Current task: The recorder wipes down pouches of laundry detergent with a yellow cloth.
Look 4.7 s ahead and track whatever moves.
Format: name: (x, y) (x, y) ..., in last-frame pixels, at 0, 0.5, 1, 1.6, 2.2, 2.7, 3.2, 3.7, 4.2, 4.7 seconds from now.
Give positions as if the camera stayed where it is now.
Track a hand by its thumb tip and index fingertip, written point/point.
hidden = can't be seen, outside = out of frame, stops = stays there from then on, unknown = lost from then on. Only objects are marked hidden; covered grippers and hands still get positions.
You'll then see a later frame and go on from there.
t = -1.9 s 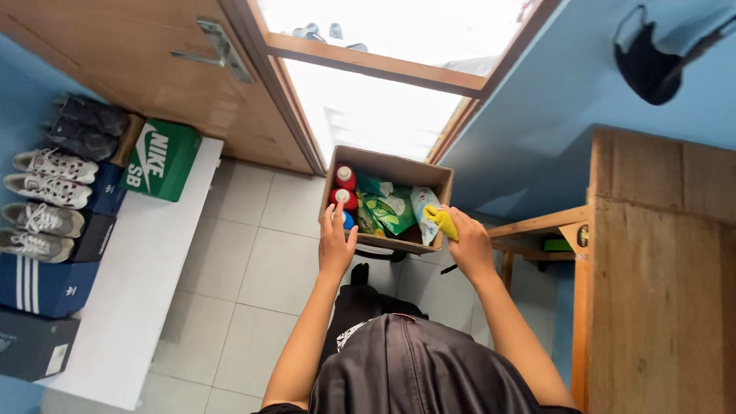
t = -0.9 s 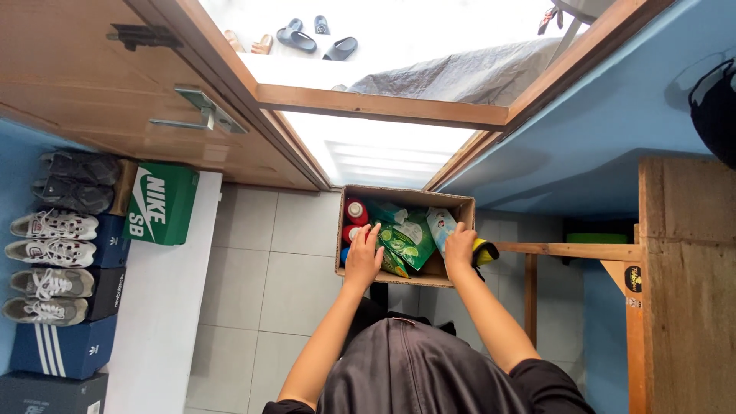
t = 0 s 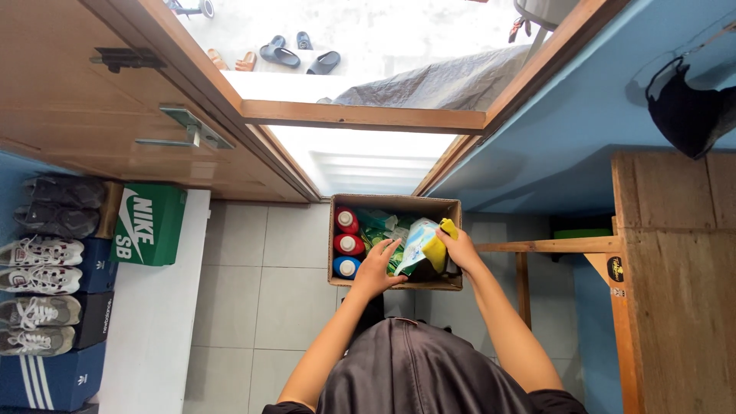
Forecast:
white Klin Pewangi pouch: (419, 247) (442, 261) (516, 315) outside outside outside outside outside outside outside
yellow cloth with black trim: (439, 246) (478, 264) (541, 327) outside outside outside outside outside outside outside
left hand: (405, 278)/(399, 239) (426, 266)/(435, 248) (493, 296)/(506, 292) (649, 398)/(661, 411) outside outside outside outside stops
right hand: (437, 230)/(437, 233) (482, 244)/(473, 243) (559, 317)/(548, 306) outside outside outside outside outside outside outside

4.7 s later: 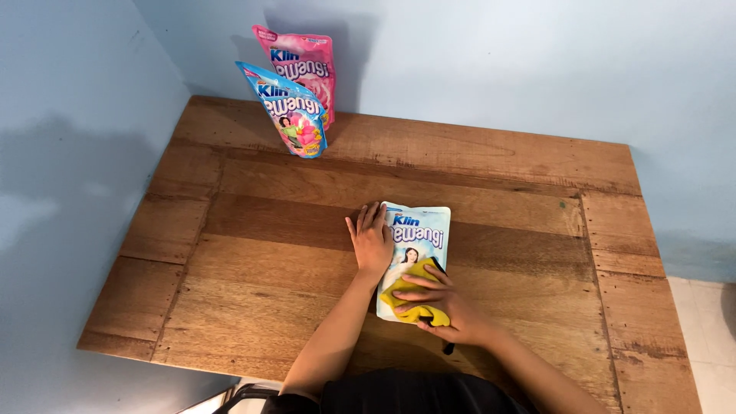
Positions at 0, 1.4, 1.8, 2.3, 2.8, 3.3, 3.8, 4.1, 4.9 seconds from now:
yellow cloth with black trim: (416, 293) (396, 288) (399, 230) (404, 230) (399, 300) (405, 236) (410, 217) (409, 274) (430, 210)
left hand: (384, 226)/(383, 205) (361, 210)/(366, 199) (362, 210)/(368, 200) (370, 212)/(373, 203) (369, 212)/(373, 204) (370, 214)/(374, 205) stops
right hand: (415, 325)/(400, 312) (391, 307)/(384, 303) (392, 244)/(388, 231) (399, 250)/(394, 230) (400, 331)/(383, 315) (403, 253)/(394, 233) (403, 229)/(399, 207) (404, 297)/(395, 292) (419, 224)/(419, 200)

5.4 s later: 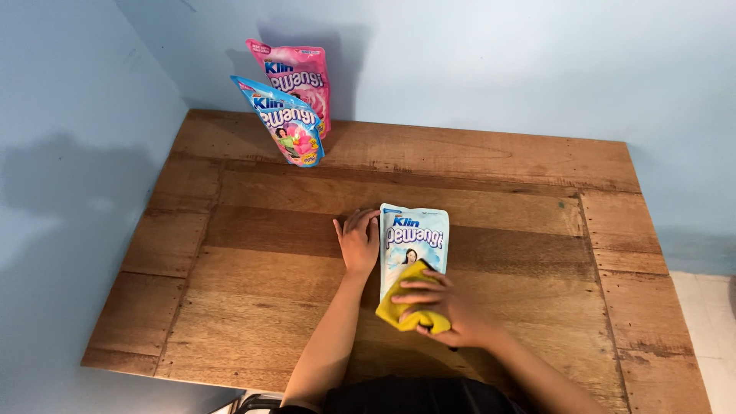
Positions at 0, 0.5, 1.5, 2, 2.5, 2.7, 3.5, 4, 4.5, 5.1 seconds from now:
yellow cloth with black trim: (413, 300) (401, 264) (406, 267) (402, 287) (415, 231) (426, 214) (401, 292) (412, 235) (417, 244) (397, 294)
right hand: (411, 328)/(404, 320) (400, 274)/(391, 257) (402, 286)/(393, 269) (406, 301)/(392, 284) (411, 249)/(408, 223) (423, 228)/(421, 202) (403, 311)/(387, 294) (408, 248)/(404, 228) (412, 262)/(406, 239) (397, 312)/(381, 295)

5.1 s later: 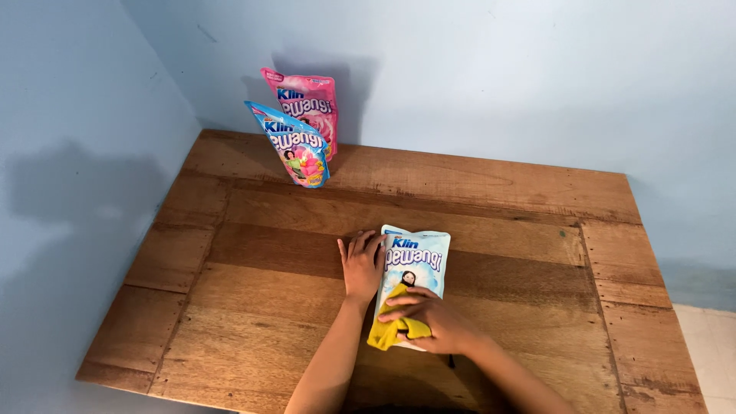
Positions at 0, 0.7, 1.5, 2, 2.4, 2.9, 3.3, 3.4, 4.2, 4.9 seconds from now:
white Klin Pewangi pouch: (412, 282) (413, 287) (410, 283) (412, 286) (413, 284) (389, 266) (398, 262) (398, 263) (404, 258) (403, 268)
yellow cloth with black trim: (398, 321) (409, 244) (406, 306) (438, 248) (476, 240) (476, 241) (478, 243) (478, 243) (394, 294) (421, 222)
left hand: (382, 248)/(383, 236) (382, 250)/(383, 236) (381, 250)/(382, 237) (384, 249)/(380, 238) (389, 263)/(380, 278) (399, 247)/(392, 260) (430, 248)/(422, 259) (433, 251)/(425, 261) (370, 256)/(364, 267) (373, 261)/(369, 267)
right hand: (397, 340)/(382, 321) (407, 247)/(407, 231) (405, 326)/(393, 307) (432, 264)/(433, 241) (464, 254)/(473, 229) (466, 253)/(473, 232) (467, 257)/(473, 232) (467, 258)/(473, 233) (395, 328)/(384, 293) (411, 233)/(414, 214)

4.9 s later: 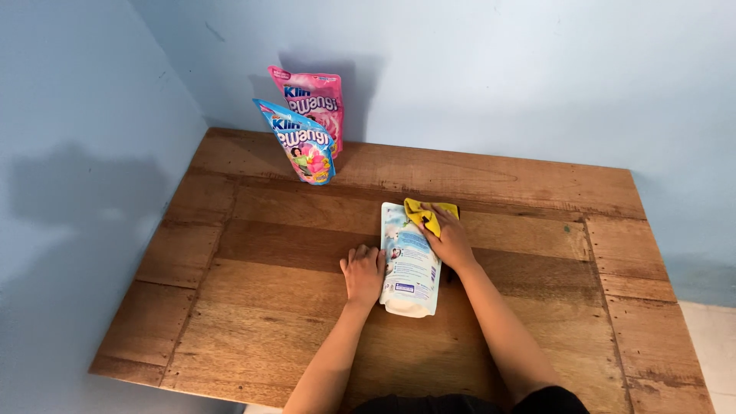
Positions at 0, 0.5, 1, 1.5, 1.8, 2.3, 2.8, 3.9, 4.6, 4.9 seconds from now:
yellow cloth with black trim: (429, 215) (397, 298) (406, 255) (407, 216) (408, 252) (403, 279) (413, 216) (403, 259) (438, 215) (462, 225)
left hand: (382, 252)/(378, 259) (380, 254)/(377, 259) (382, 256)/(380, 258) (385, 256)/(381, 260) (384, 258)/(380, 260) (384, 253)/(379, 258) (382, 253)/(378, 259) (379, 256)/(376, 258) (378, 249)/(373, 257) (381, 231)/(372, 243)
right hand: (419, 226)/(422, 207) (393, 329)/(386, 319) (397, 267)/(398, 264) (403, 223)/(404, 205) (401, 273)/(396, 253) (402, 296)/(393, 281) (411, 223)/(409, 206) (400, 273)/(392, 263) (428, 221)/(440, 202) (453, 236)/(461, 221)

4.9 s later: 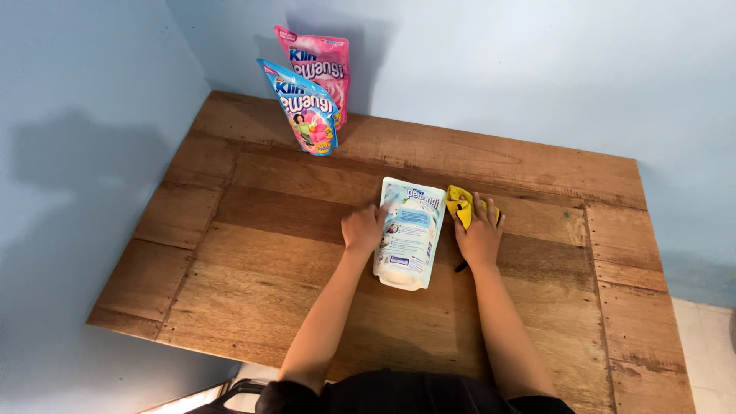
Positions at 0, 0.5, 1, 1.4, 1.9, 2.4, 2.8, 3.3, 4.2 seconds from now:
white Klin Pewangi pouch: (408, 233) (403, 228) (344, 195) (360, 203) (333, 172) (302, 130) (301, 128) stops
yellow cloth with black trim: (467, 207) (463, 207) (463, 208) (460, 208) (456, 207) (455, 205) (453, 203) (446, 196) (302, 289)
left hand: (384, 208)/(374, 220) (385, 200)/(386, 211) (384, 203)/(378, 209) (400, 220)/(341, 210) (364, 195)/(300, 178) (333, 158)/(271, 136) (333, 157)/(270, 136) (330, 209)/(282, 192) outside
right hand: (457, 217)/(467, 203) (454, 216)/(462, 202) (453, 219)/(461, 198) (450, 217)/(455, 197) (447, 220)/(450, 199) (451, 221)/(453, 200) (448, 216)/(450, 197) (434, 209)/(447, 190) (231, 372)/(212, 330)

